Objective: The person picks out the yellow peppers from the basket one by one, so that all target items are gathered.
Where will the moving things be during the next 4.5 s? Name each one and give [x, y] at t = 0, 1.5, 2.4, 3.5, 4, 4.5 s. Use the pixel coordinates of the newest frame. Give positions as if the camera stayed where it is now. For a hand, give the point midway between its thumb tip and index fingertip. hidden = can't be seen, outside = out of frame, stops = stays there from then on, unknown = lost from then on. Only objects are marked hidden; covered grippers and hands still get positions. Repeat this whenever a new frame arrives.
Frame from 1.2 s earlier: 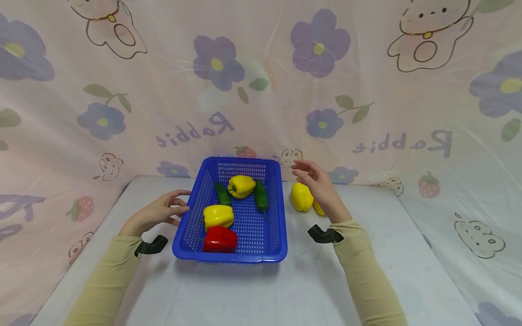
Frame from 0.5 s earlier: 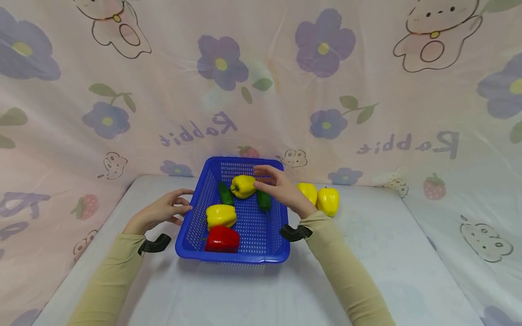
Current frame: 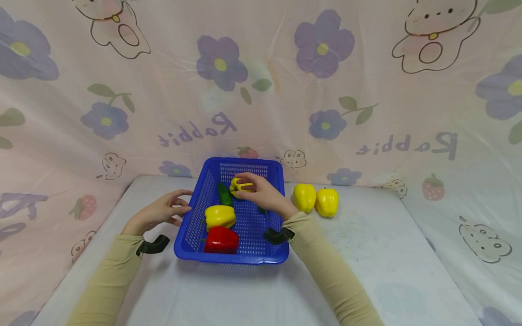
right hand: [236, 187] [223, 201] [224, 212] stops

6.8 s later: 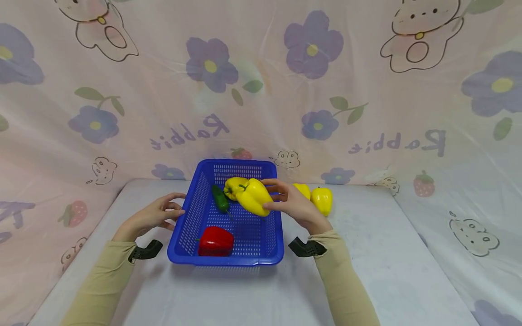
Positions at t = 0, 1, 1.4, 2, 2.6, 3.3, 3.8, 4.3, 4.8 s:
yellow bell pepper: [254, 197] [292, 196] [302, 200] [305, 217] [307, 226] stops
right hand: [263, 194] [302, 193] [311, 198] [316, 215] [316, 223] [316, 224] [316, 227] [318, 228] [327, 213]

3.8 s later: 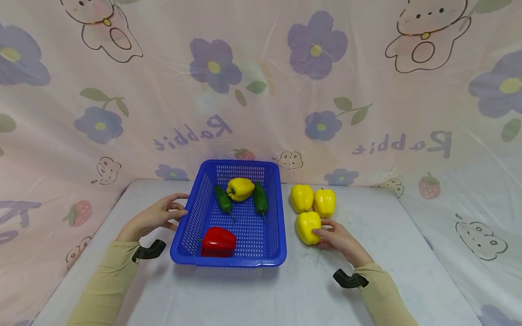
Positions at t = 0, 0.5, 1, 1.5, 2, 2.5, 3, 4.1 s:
right hand: [319, 229] [321, 229] [330, 214] [314, 199] [291, 187] [266, 188] [256, 189] [242, 189]

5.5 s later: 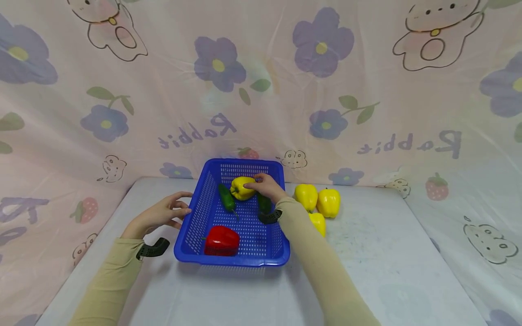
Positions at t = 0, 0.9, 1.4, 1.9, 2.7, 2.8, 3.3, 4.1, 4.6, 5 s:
yellow bell pepper: [243, 188] [242, 188] [238, 193] [236, 199] [235, 205] [234, 206] [233, 210] [234, 211] [235, 211] [239, 208]
right hand: [251, 181] [247, 183] [245, 188] [243, 195] [237, 199] [238, 200] [237, 204] [236, 204] [236, 204] [239, 200]

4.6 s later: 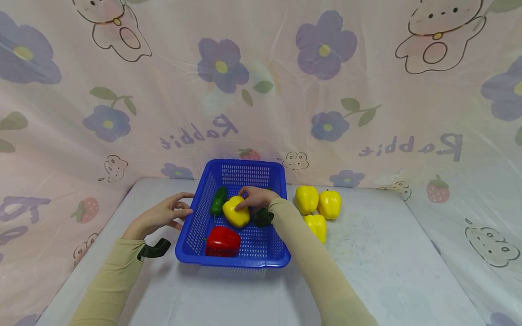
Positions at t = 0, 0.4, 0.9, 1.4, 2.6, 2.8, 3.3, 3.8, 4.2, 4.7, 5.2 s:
yellow bell pepper: [237, 212] [240, 209] [242, 208] [249, 209] [286, 198] [295, 198] [311, 200] [331, 204] [343, 211] [348, 222] [348, 227]
right hand: [238, 205] [241, 201] [243, 201] [250, 202] [287, 189] [296, 188] [315, 191] [338, 194] [351, 202] [356, 212] [355, 217]

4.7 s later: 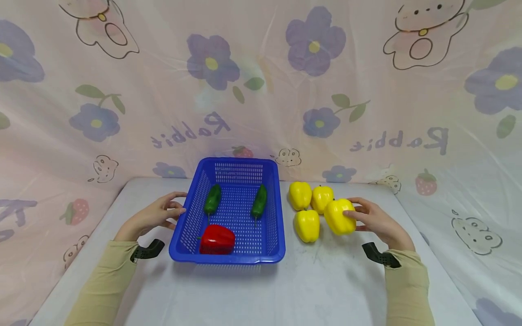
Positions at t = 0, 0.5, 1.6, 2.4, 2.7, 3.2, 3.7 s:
yellow bell pepper: [340, 216] [341, 222] [336, 230] stops
right hand: [348, 207] [347, 212] [343, 221] stops

